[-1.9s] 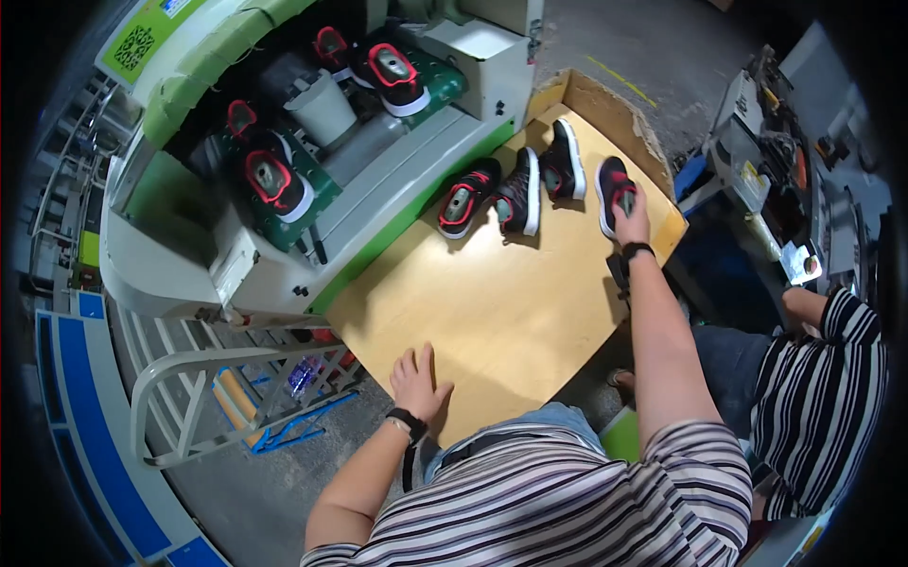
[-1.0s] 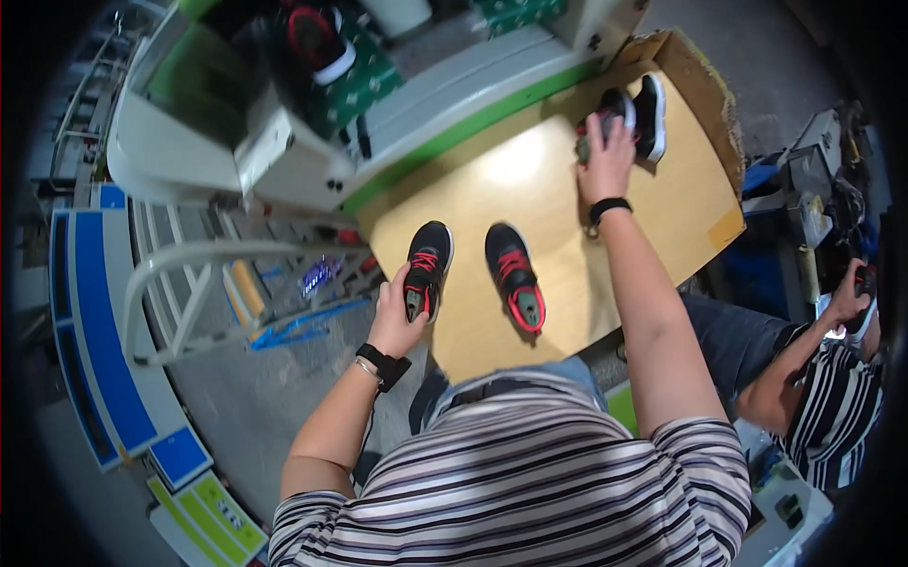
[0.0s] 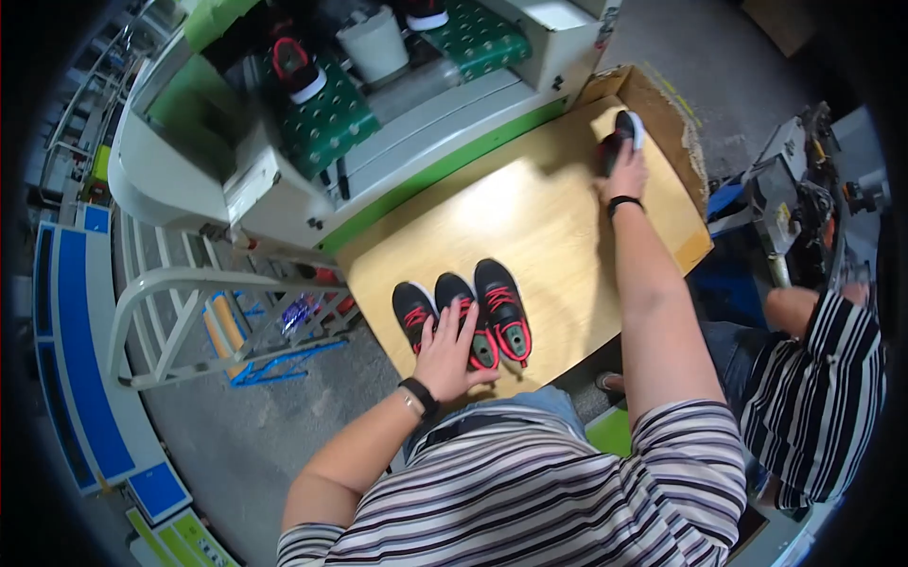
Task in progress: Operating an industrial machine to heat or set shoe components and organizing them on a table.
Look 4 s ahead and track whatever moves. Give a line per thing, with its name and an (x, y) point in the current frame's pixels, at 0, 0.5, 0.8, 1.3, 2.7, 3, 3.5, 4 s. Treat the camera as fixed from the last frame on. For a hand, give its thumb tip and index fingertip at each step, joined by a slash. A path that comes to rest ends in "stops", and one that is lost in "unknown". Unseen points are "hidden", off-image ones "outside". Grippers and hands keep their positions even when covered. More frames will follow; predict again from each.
black sneaker with red laces: (464, 320) (464, 320) (455, 306) (324, 82) (288, 53) stops
black sneaker with red laces: (502, 312) (502, 312) (504, 302) (466, 7) outside stops
black sneaker with red laces: (621, 142) (544, 270) (543, 267) (543, 267) (453, 238) (344, 122) (343, 108) (296, 46)
black sneaker with red laces: hidden (630, 147) (630, 147) (630, 147) (538, 288) (538, 262) (475, 23) (446, 1)
left hand: (497, 376)/(472, 305) (506, 355)/(479, 295) (481, 324)/(465, 281) (329, 78)/(307, 48) (459, 250)/(419, 217) (372, 143)/(313, 113) (356, 100)/(317, 63) (423, 300)/(384, 256)
right hand: (600, 178)/(631, 145) (538, 327)/(557, 284) (516, 320)/(533, 277) (457, 17)/outside (528, 324)/(565, 284) (536, 288)/(570, 251) (477, 50)/(503, 13) (452, 367)/(440, 350)

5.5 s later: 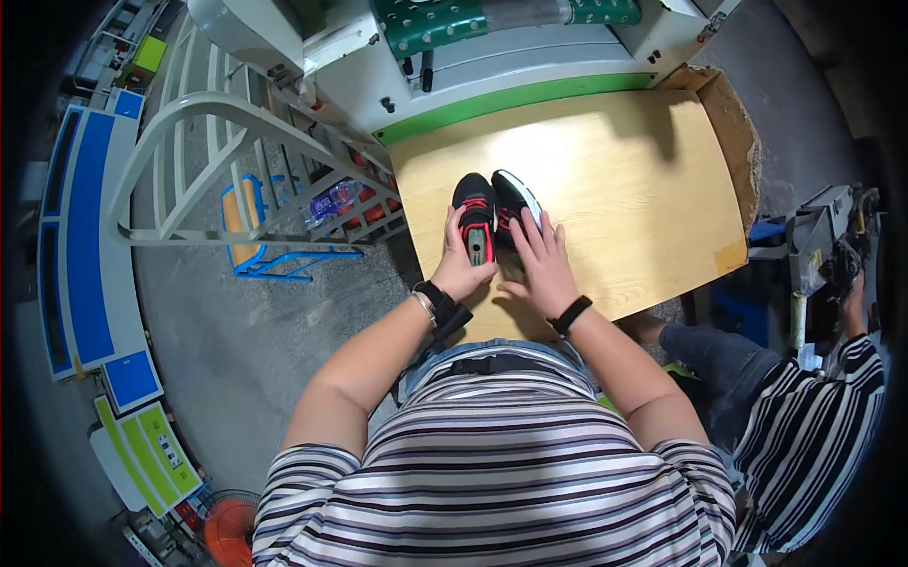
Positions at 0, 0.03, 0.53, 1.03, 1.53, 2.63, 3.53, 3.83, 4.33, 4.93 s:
black sneaker with red laces: (475, 220) (476, 219) (456, 26) (485, 1) (437, 3) hidden hidden hidden hidden hidden
black sneaker with red laces: (516, 208) (517, 208) (562, 187) (662, 36) outside hidden hidden hidden hidden hidden
black sneaker with red laces: hidden hidden hidden (731, 204) (731, 204) (552, 261) (474, 206) stops
left hand: (495, 265)/(460, 207) (495, 263)/(462, 206) (499, 74)/(429, 7) (504, 17)/outside (483, 229)/(458, 175) (520, 268)/(533, 229) (448, 404)/(469, 404) (417, 483)/(423, 479) (351, 473)/(357, 468) (195, 361)/(205, 363)
right hand: (514, 281)/(530, 216) (512, 282)/(519, 216) (549, 226)/(585, 192) (678, 57)/(703, 44) (510, 218)/(522, 179) (549, 300)/(562, 274) (418, 439)/(445, 434) (391, 476)/(413, 479) (348, 473)/(357, 469) (218, 388)/(203, 367)

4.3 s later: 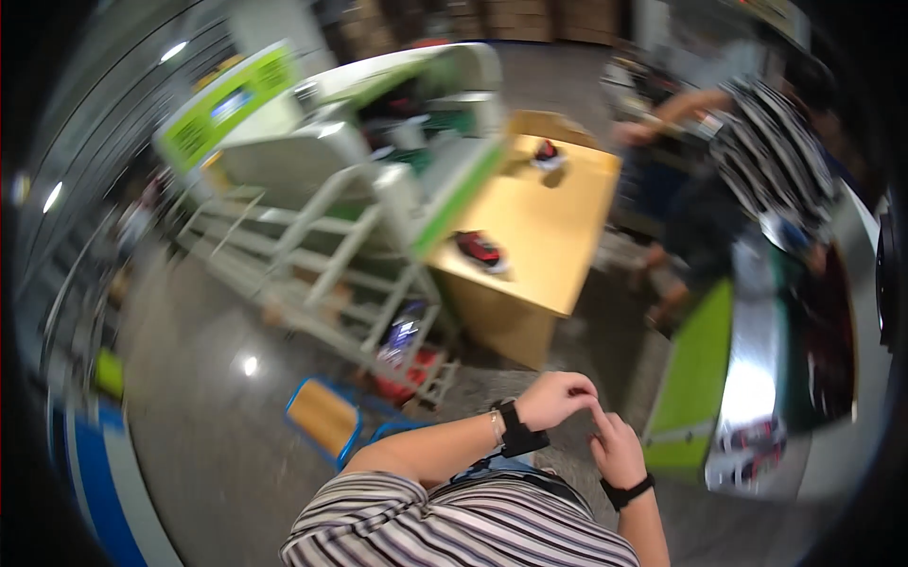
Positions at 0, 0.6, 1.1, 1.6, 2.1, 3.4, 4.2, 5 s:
left hand: (591, 400)/(591, 399) (368, 439)/(381, 440) (303, 456)/(317, 459) (262, 473)/(274, 481) (282, 486)/(298, 490) (290, 509)/(298, 506) stops
right hand: (594, 440)/(592, 405) (409, 466)/(380, 446) (333, 456)/(299, 436) (297, 470)/(269, 474) (346, 480)/(292, 485) (348, 483)/(300, 507) (349, 484)/(301, 511) (358, 480)/(309, 506)

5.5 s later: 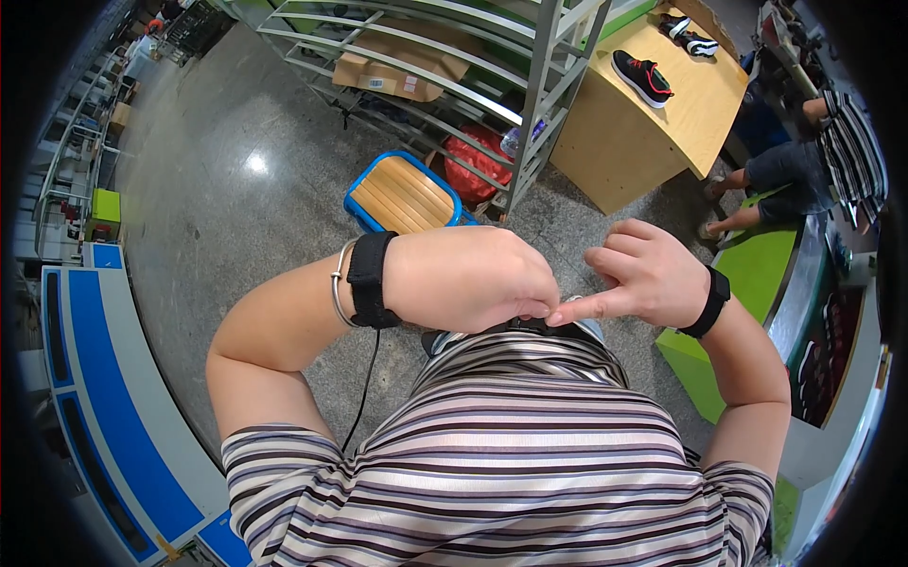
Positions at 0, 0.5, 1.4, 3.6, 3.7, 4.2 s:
black sneaker with red laces: (698, 44) (698, 44) (698, 44) (694, 58) (691, 65) (685, 62)
left hand: (538, 323)/(543, 317) (548, 300)/(555, 296) (578, 196)/(589, 207) (680, 105)/(658, 74) (678, 107)/(649, 81) (674, 110)/(648, 85)
right hand: (610, 282)/(549, 321) (611, 281)/(554, 309) (629, 247)/(595, 203) (724, 135)/(723, 133) (728, 118)/(729, 124) (712, 44)/(721, 56)

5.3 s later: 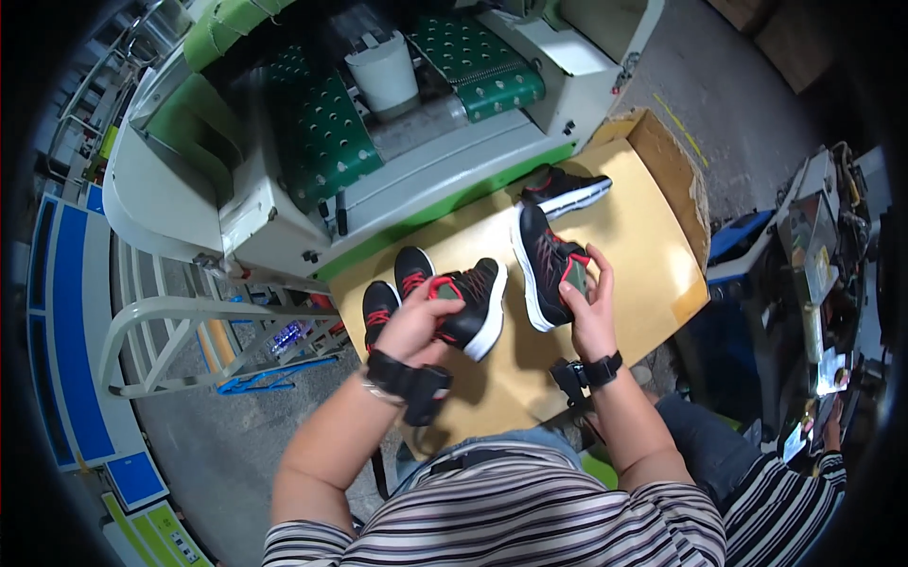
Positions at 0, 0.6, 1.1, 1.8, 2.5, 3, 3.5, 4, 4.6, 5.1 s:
black sneaker with red laces: (380, 312) (380, 312) (380, 312) (380, 312) (380, 312) (390, 314) (394, 329) (387, 324) stops
black sneaker with red laces: (414, 274) (414, 274) (424, 284) (336, 230) (283, 136) stops
black sneaker with red laces: (566, 191) (566, 191) (562, 230) (485, 177) (426, 76) stops
black sneaker with red laces: (470, 305) (315, 89) (315, 89) (315, 89) (315, 89) (315, 89) (315, 89) hidden hidden hidden
black sneaker with red laces: (548, 264) (450, 34) (450, 34) (450, 34) (450, 34) (450, 34) (450, 34) hidden hidden hidden
black sneaker with red laces: hidden hidden hidden hidden (484, 235) (487, 213) (434, 322) (429, 313) (424, 306) (424, 306)
left hand: (460, 304)/(456, 273) (404, 193)/(364, 136) (448, 311)/(408, 278) (382, 254)/(317, 209) (388, 316)/(353, 277) (418, 335)/(375, 304) (419, 346)/(383, 322) (412, 338)/(377, 311) (448, 331)/(419, 297) (447, 336)/(424, 302)
right hand: (562, 286)/(589, 247) (502, 139)/(522, 109) (552, 236)/(574, 207) (516, 198)/(547, 158) (487, 283)/(498, 235) (481, 213)/(514, 216) (426, 338)/(448, 293) (421, 327)/(442, 283) (468, 329)/(462, 337) (547, 259)/(572, 230)

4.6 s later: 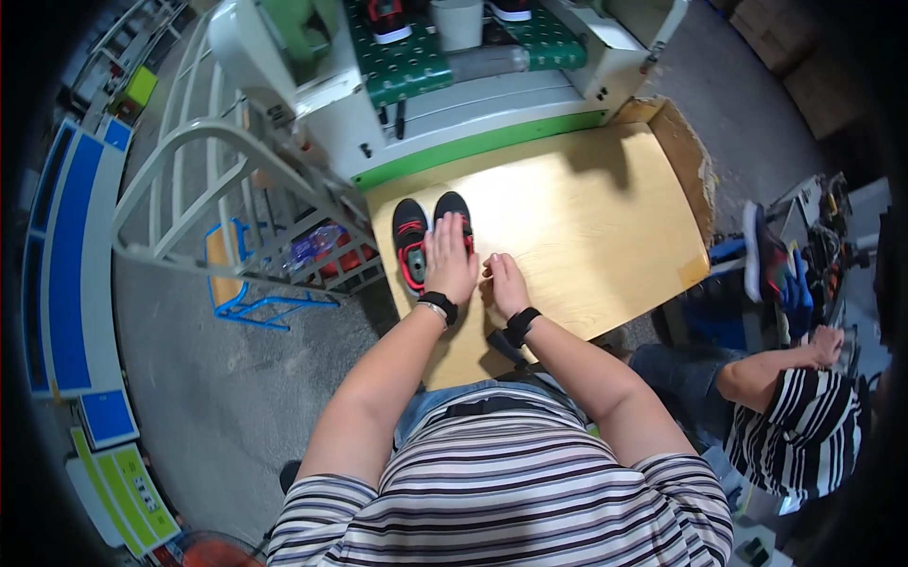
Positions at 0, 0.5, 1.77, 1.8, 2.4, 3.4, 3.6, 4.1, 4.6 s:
black sneaker with red laces: (763, 252) (763, 252) (566, 134) (566, 102) outside outside outside outside hidden
black sneaker with red laces: (454, 227) (454, 227) (476, 144) (468, 110) (425, 5) stops
black sneaker with red laces: hidden hidden hidden hidden hidden (687, 206) (687, 206) (646, 172) (551, 207)
left hand: (474, 253)/(454, 214) (472, 259)/(456, 220) (474, 163)/(477, 132) (473, 138)/(478, 104) (429, 215)/(405, 179) (430, 269)/(390, 240) (428, 271)/(390, 242) (428, 278)/(390, 247) (442, 265)/(402, 235)
right hand: (492, 256)/(484, 265) (568, 211)/(593, 191) (570, 165)/(601, 137) (573, 137)/(606, 110) (487, 251)/(492, 205) (484, 343)/(471, 295) (483, 241)/(496, 202) (597, 184)/(636, 163) (531, 244)/(559, 218)

